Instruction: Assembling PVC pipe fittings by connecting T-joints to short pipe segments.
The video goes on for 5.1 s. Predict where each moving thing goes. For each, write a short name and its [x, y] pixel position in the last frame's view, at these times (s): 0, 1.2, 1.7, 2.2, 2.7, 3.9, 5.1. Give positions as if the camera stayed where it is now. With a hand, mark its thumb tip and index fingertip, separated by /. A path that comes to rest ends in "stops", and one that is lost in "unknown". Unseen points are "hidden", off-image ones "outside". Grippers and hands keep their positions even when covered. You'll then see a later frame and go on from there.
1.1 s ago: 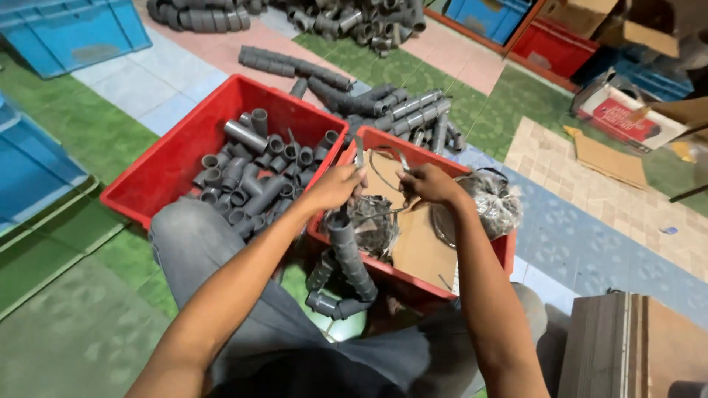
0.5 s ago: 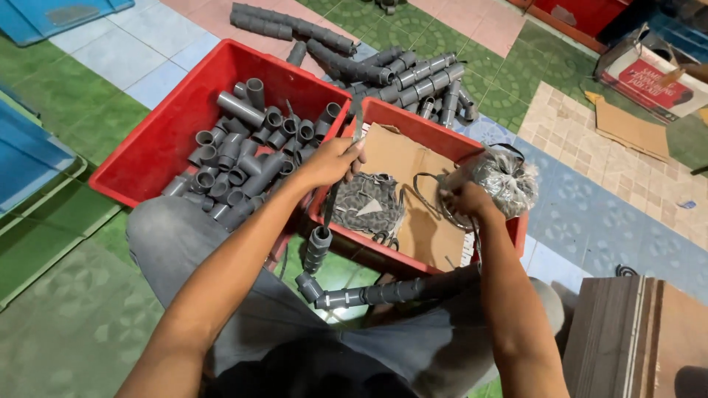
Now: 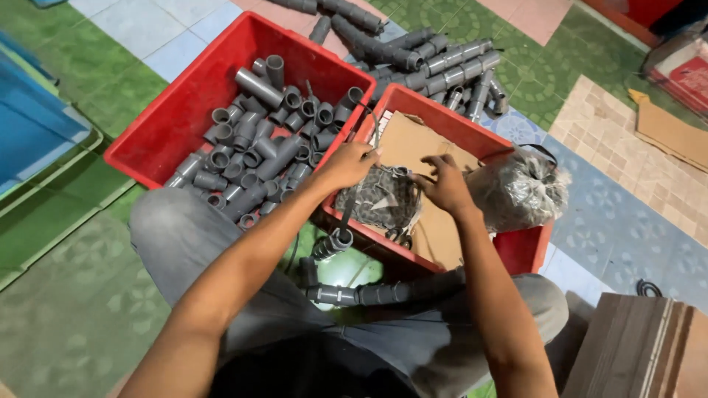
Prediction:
string of gray PVC fittings: [319, 287] [313, 278] [307, 279] [301, 268] [304, 274] stops
thin gray strap: [360, 177] [335, 156] [319, 172] [310, 181] [323, 167] [300, 136] [313, 149]
short gray PVC fitting: hidden hidden hidden [254, 189] [254, 189] [296, 168] [296, 170]
left hand: [379, 162]/[377, 174] [333, 180]/[326, 176] [301, 182]/[299, 185] [242, 193]/[239, 192] [241, 195]/[240, 193] [293, 187]/[292, 159] [295, 185]/[287, 168]
right hand: [410, 178]/[422, 161] [331, 131]/[335, 149] [350, 163]/[358, 165] [266, 181]/[263, 174] [252, 198]/[258, 174] [311, 146]/[315, 130] [320, 148]/[324, 152]

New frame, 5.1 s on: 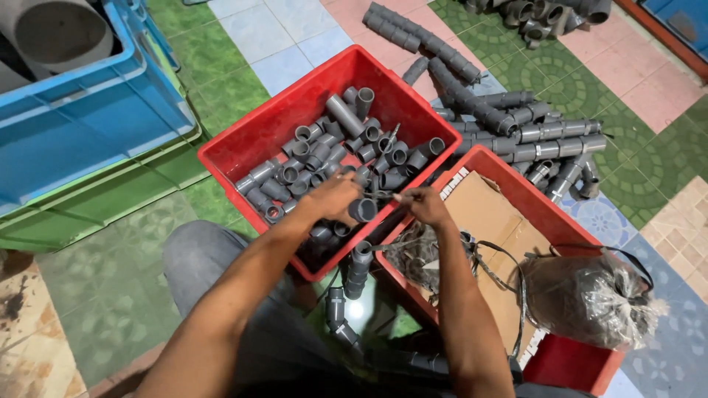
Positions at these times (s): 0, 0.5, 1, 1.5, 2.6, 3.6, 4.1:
string of gray PVC fittings: [337, 307] [337, 307] [337, 307] [337, 307] [339, 302] [353, 312] [358, 317]
thin gray strap: [387, 197] [388, 200] [391, 214] [400, 262] [427, 174] [385, 247] [384, 221]
short gray PVC fitting: [363, 209] [364, 211] [353, 206] [376, 213] [372, 240] [369, 298] [370, 273]
left hand: [357, 223]/[354, 203] [357, 220]/[354, 207] [342, 222]/[340, 200] [360, 231]/[376, 190] [392, 215]/[392, 218] [401, 232]/[397, 239] [389, 192]/[387, 200]
right hand: [394, 198]/[396, 202] [391, 202]/[389, 204] [400, 221]/[395, 216] [371, 239]/[380, 214] [405, 163]/[401, 173] [363, 307]/[363, 305] [371, 254]/[369, 255]

